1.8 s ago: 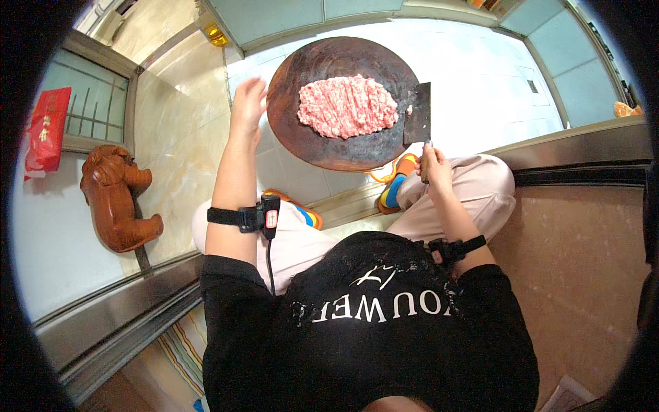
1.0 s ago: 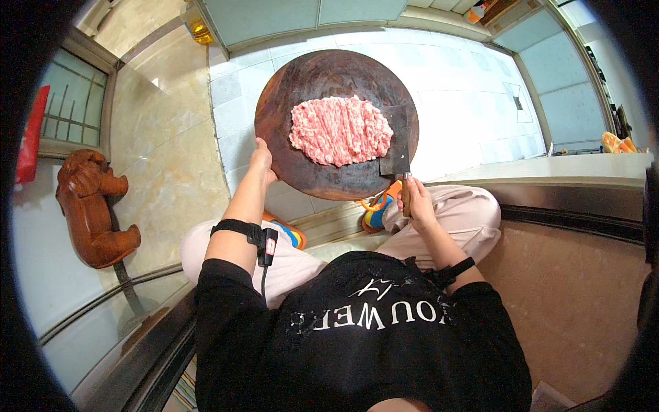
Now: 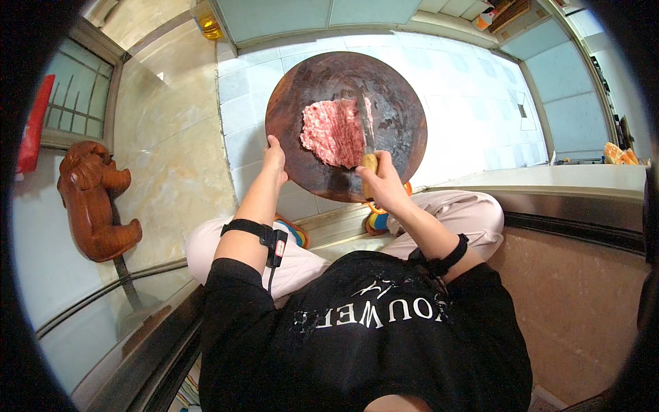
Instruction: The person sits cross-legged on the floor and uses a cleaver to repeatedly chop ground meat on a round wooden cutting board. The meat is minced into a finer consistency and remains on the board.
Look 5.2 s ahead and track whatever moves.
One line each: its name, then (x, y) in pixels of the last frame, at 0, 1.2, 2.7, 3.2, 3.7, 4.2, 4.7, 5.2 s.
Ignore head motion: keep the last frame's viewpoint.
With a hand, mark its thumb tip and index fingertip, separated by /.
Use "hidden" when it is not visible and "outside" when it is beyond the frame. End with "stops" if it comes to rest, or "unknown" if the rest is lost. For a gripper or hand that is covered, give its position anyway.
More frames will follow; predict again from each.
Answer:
cleaver with wooden handle: (364, 126) (360, 131) (361, 119) (354, 124) (360, 111) (372, 105) (369, 114) (368, 121)
right hand: (360, 167)/(373, 155) (380, 159)/(383, 170) (385, 142)/(389, 159) (379, 145)/(385, 163) (382, 141)/(385, 161) (393, 133)/(393, 154) (393, 136)/(394, 157) (393, 142)/(395, 161)

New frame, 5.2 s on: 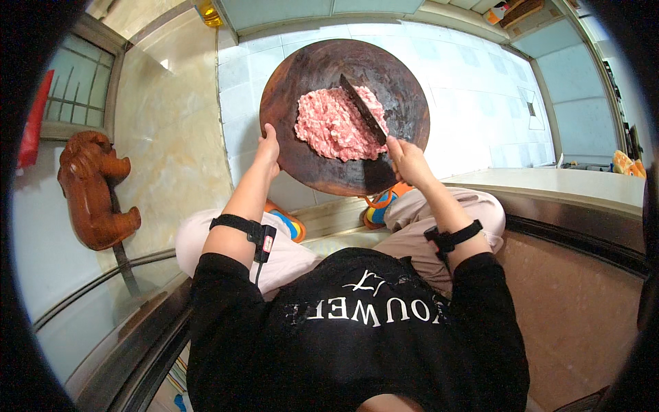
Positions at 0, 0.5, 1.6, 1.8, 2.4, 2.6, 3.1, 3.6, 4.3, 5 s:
cleaver with wooden handle: (367, 112) (390, 93) (359, 95) (349, 115) (347, 125) (345, 121) (355, 111) (353, 116) (351, 127) (352, 128)
right hand: (392, 135)/(394, 154) (404, 126)/(404, 146) (379, 133)/(381, 154) (378, 135)/(384, 155) (375, 150)/(382, 168) (380, 139)/(383, 158) (377, 148)/(382, 164) (379, 152)/(384, 167) (379, 155)/(384, 174) (378, 159)/(383, 176)

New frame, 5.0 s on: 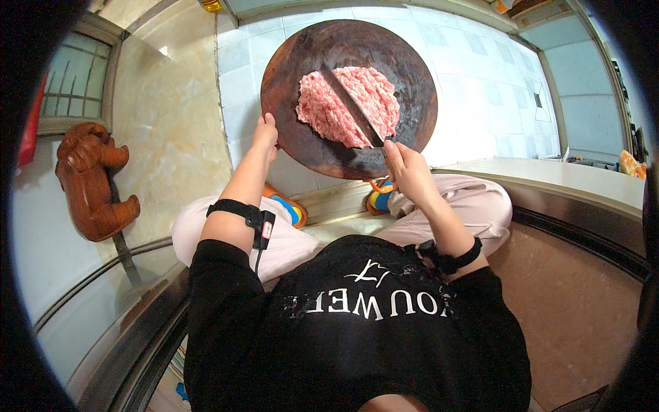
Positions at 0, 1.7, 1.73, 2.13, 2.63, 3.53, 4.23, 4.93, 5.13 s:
cleaver with wooden handle: (356, 110) (357, 116) (358, 115) (357, 114) (356, 116) (356, 113) (354, 107) (367, 88) (364, 92)
right hand: (383, 144)/(388, 161) (384, 150)/(386, 168) (384, 150)/(386, 168) (383, 149)/(386, 167) (382, 151)/(384, 169) (382, 148)/(384, 166) (379, 130)/(384, 146) (387, 121)/(389, 140) (390, 118)/(391, 137)

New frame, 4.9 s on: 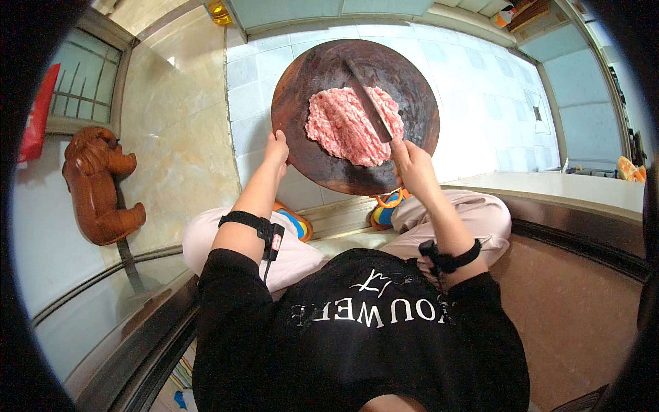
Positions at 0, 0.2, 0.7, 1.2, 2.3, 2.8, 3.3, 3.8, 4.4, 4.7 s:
cleaver with wooden handle: (373, 107) (370, 110) (385, 112) (402, 102) (404, 103) (398, 107) (400, 110) (399, 114) (399, 115) (398, 107)
right hand: (391, 139)/(393, 157) (395, 136)/(395, 154) (405, 134)/(404, 155) (410, 138)/(407, 160) (415, 138)/(410, 159) (415, 136)/(410, 157) (417, 136)/(412, 158) (418, 137)/(412, 159) (413, 141)/(409, 162) (415, 133)/(412, 156)

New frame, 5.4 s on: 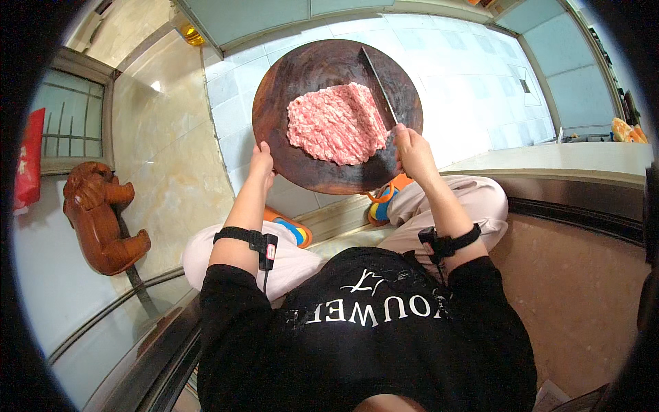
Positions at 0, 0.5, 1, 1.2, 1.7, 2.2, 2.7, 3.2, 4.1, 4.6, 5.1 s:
cleaver with wooden handle: (382, 94) (379, 97) (335, 150) (314, 172) (306, 157) (339, 122) (368, 118) (398, 60) (355, 92) (340, 90) (325, 118)
pile of minced meat: (337, 124) (337, 124) (337, 124) (337, 124) (337, 124) (362, 114) (351, 123) (328, 116) stops
left hand: (262, 141)/(265, 139) (263, 140)/(266, 139) (259, 136)/(267, 136) (266, 140)/(273, 138) (265, 134)/(273, 137) (265, 136)/(273, 139) (262, 136)/(271, 139) (270, 140)/(276, 148) (285, 154)/(281, 156) (274, 148)/(267, 146) (261, 138)/(260, 136)
right hand: (400, 124)/(398, 147) (399, 127)/(398, 149) (368, 194)/(376, 179) (348, 212)/(357, 196) (331, 189)/(345, 181) (357, 142)/(350, 155) (411, 136)/(395, 151) (418, 132)/(416, 129) (381, 136)/(386, 145) (369, 133)/(377, 146) (354, 137)/(367, 148)

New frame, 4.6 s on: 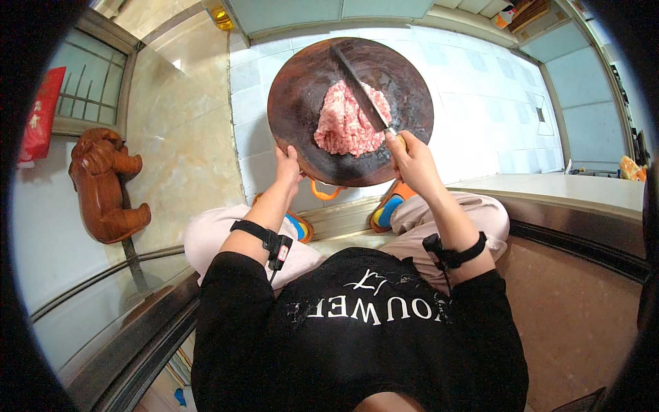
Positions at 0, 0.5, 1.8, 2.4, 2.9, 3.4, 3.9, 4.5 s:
cleaver with wooden handle: (364, 95) (345, 119) (356, 104) (364, 99) (357, 110) (361, 96) (362, 94) (364, 88)
left hand: (289, 141)/(283, 139) (278, 129)/(277, 128) (281, 133)/(280, 129) (281, 132)/(279, 128) (277, 132)/(272, 131) (282, 138)/(275, 133) stops
right hand: (385, 140)/(391, 153) (371, 142)/(381, 154) (383, 130)/(389, 149) (391, 129)/(395, 149) (384, 132)/(389, 150) (384, 135)/(389, 154) (386, 128)/(391, 147) (392, 119)/(393, 141)

